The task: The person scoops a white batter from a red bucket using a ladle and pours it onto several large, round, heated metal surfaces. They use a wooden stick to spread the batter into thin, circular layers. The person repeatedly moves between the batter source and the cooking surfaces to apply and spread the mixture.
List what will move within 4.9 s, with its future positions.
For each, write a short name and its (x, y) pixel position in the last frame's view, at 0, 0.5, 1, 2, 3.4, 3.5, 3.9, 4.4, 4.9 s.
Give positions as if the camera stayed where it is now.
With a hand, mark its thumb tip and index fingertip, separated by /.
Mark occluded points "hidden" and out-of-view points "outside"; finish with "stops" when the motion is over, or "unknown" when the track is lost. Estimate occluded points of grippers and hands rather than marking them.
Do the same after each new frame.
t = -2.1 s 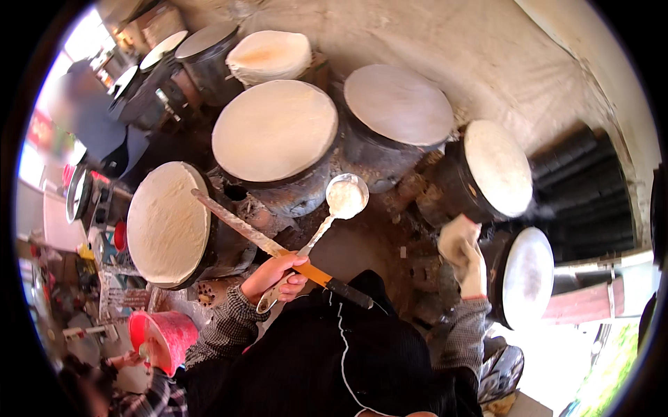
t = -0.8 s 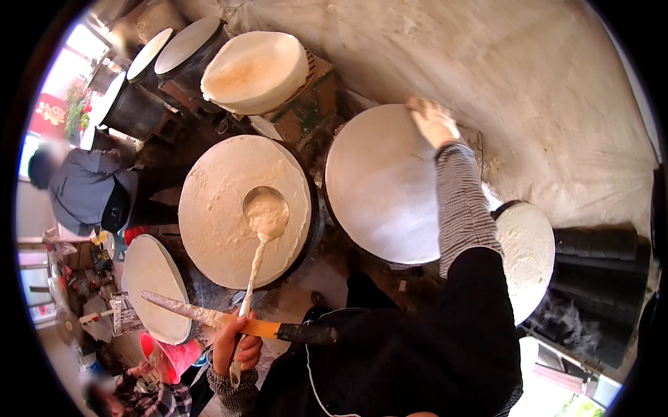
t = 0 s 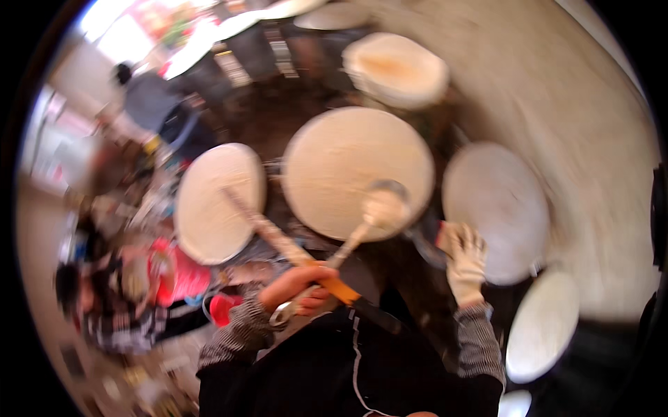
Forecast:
metal ladle: (363, 229) (327, 233) (324, 228) (341, 234) (414, 349) (420, 354) (438, 363) (436, 371) (421, 366)
long spreading stick with orange and black handle: (308, 263) (297, 276) (292, 279) (289, 275) (360, 355) (368, 365) (390, 376) (394, 366) (376, 354)
brownish wiping cloth: (448, 236) (445, 146) (538, 230) (412, 239) (511, 373) (526, 383) (525, 402) outside (462, 402)
left hand: (334, 268)/(337, 275) (329, 272)/(332, 284) (313, 274)/(313, 285) (295, 269)/(302, 275) (367, 351)/(372, 363) (376, 359)/(380, 369) (395, 371)/(396, 379) (399, 362)/(397, 377) (382, 353)/(380, 364)
right hand: (455, 250)/(460, 225) (454, 156)/(448, 143) (533, 232)/(536, 225) (424, 254)/(419, 236) (502, 383)/(512, 375) (518, 392)/(525, 385) (518, 405)/(525, 403) outside (443, 406)/(456, 401)

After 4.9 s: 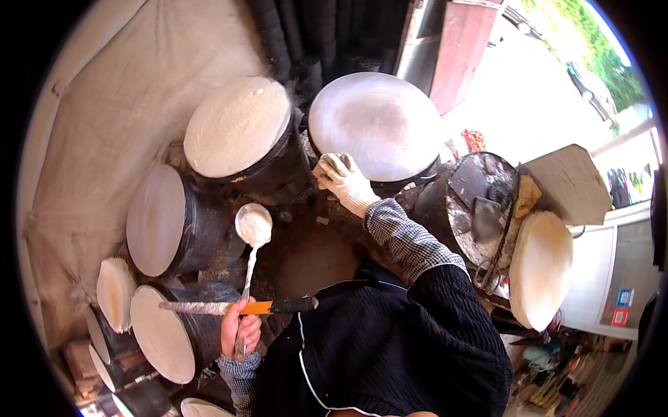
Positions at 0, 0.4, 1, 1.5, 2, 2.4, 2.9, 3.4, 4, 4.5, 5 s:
metal ladle: (253, 253) (246, 270) (232, 331) (290, 409) outside outside outside outside outside outside outside
long spreading stick with orange and black handle: (236, 308) (239, 317) (244, 371) outside outside outside outside outside outside outside outside
brownish wiping cloth: (326, 167) (459, 175) (300, 184) hidden hidden hidden hidden hidden hidden hidden hidden
large thin round pancake: (207, 409) (207, 409) (207, 409) (207, 409) (207, 409) (207, 409) (207, 409) (207, 409) (207, 409) outside outside
left hand: (239, 300)/(250, 300) (242, 309)/(253, 309) (255, 345)/(262, 349) (313, 406)/(322, 400) outside outside outside outside outside outside outside
right hand: (338, 186)/(324, 176) (465, 172)/(466, 165) (272, 226)/(265, 220) (324, 396)/(310, 399) outside outside outside outside outside outside outside

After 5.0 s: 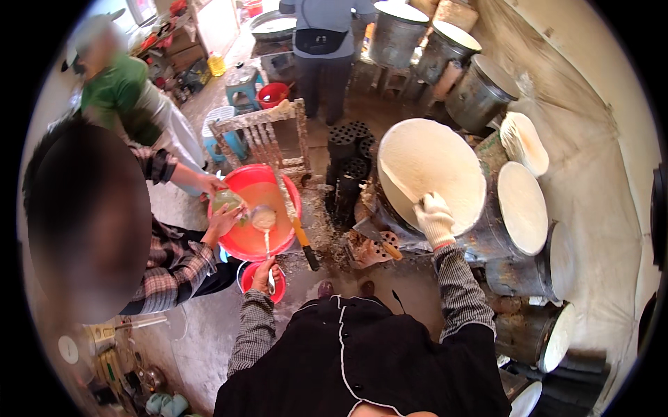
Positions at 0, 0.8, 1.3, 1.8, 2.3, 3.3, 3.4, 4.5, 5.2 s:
metal ladle: (267, 236) (268, 233) (265, 231) (261, 225) (262, 221) hidden hidden (261, 233) (263, 234)
long spreading stick with orange and black handle: (292, 213) (292, 213) (292, 213) (292, 213) (292, 213) (292, 213) (292, 213) (292, 213) (319, 224)
large thin round pancake: (431, 175) (486, 158) (479, 321) outside outside outside outside hidden hidden
left hand: (271, 256)/(273, 262) (270, 258)/(271, 265) (263, 250)/(266, 261) (264, 227)/(261, 235) (278, 225)/(276, 232) (251, 225)/(253, 231) (246, 226)/(248, 232) (269, 257)/(273, 267) (271, 261)/(270, 270)
right hand: (417, 205)/(424, 202) (500, 195)/(507, 192) (501, 342)/(506, 339) outside outside outside outside (341, 276)/(343, 266) (336, 267)/(334, 263)

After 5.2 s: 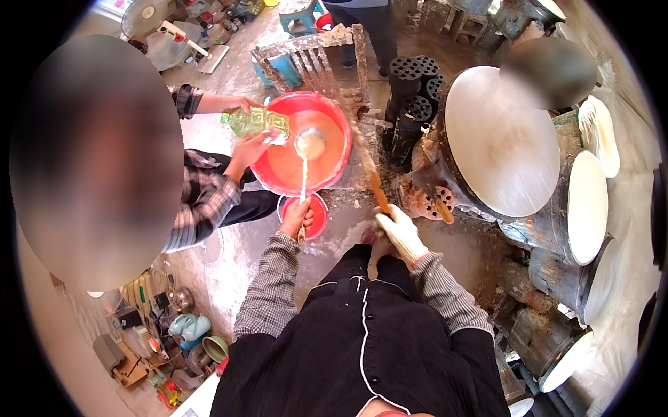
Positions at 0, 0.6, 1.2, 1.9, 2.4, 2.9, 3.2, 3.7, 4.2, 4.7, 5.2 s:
metal ladle: (305, 167) (284, 167) (304, 176) (308, 168) (307, 169) (288, 149) (295, 161) (286, 156) (288, 153) (290, 163) (308, 170)
long spreading stick with orange and black handle: (367, 165) (381, 193) (371, 183) (368, 184) (383, 182) (375, 187) (387, 180) (357, 136) (333, 124) (318, 99) (313, 96)
left hand: (309, 197)/(307, 206) (281, 199)/(274, 204) (296, 192)/(292, 198) (301, 195)/(295, 202) (287, 206)/(279, 201) (281, 173)/(275, 175) (293, 188)/(289, 195) (282, 184)/(280, 190) (282, 189)/(280, 190) (309, 195)/(303, 202) (338, 188)/(339, 192)
right hand: (379, 216)/(378, 211) (404, 237)/(404, 229) (387, 237)/(386, 232) (387, 242)/(386, 236) (396, 242)/(396, 235) (390, 243)/(391, 236) (392, 237)/(397, 228) (355, 177)/(358, 170) (340, 170)/(346, 155) (354, 147)/(352, 136) (353, 114)/(347, 105)

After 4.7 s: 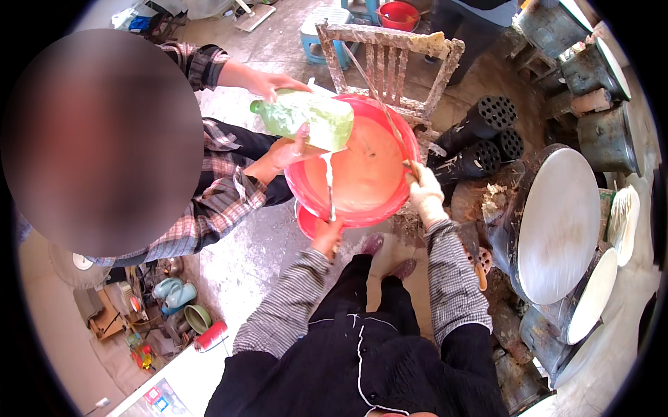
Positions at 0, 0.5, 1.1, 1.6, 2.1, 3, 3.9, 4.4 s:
metal ladle: (329, 173) (350, 190) (336, 179) (346, 170) (363, 193) (362, 197) (365, 189) (357, 201)
long spreading stick with orange and black handle: (384, 109) (380, 105) (449, 216) (437, 229) (454, 223) (438, 225) (442, 224) (442, 230)
left hand: (343, 217)/(334, 221) (380, 221)/(378, 223) (316, 222)/(309, 219) (327, 212)/(329, 205) (336, 217)/(331, 224) (331, 222)/(329, 218) (338, 211)/(340, 209) (325, 222)/(327, 217)
right hand: (408, 177)/(408, 163) (419, 140)/(415, 128) (441, 282)/(446, 267) (434, 298)/(438, 285) (437, 292)/(442, 279) (432, 295)/(436, 282) stops

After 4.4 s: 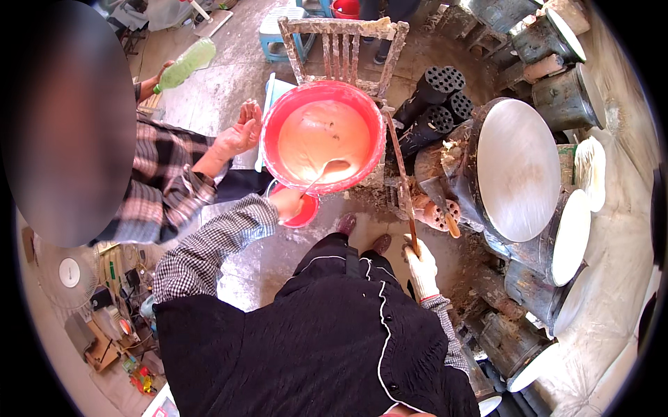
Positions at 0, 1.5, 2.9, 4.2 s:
metal ladle: (323, 173) (306, 168) (327, 170) (322, 173)
long spreading stick with orange and black handle: (405, 188) (390, 182) (375, 194) (365, 194)
left hand: (296, 197)/(297, 193) (290, 198)/(295, 188) (317, 194)/(314, 199) (308, 189)/(302, 196)
right hand: (409, 248)/(409, 237) (402, 239)/(400, 228) (400, 258)/(399, 245) (394, 215)/(394, 206)

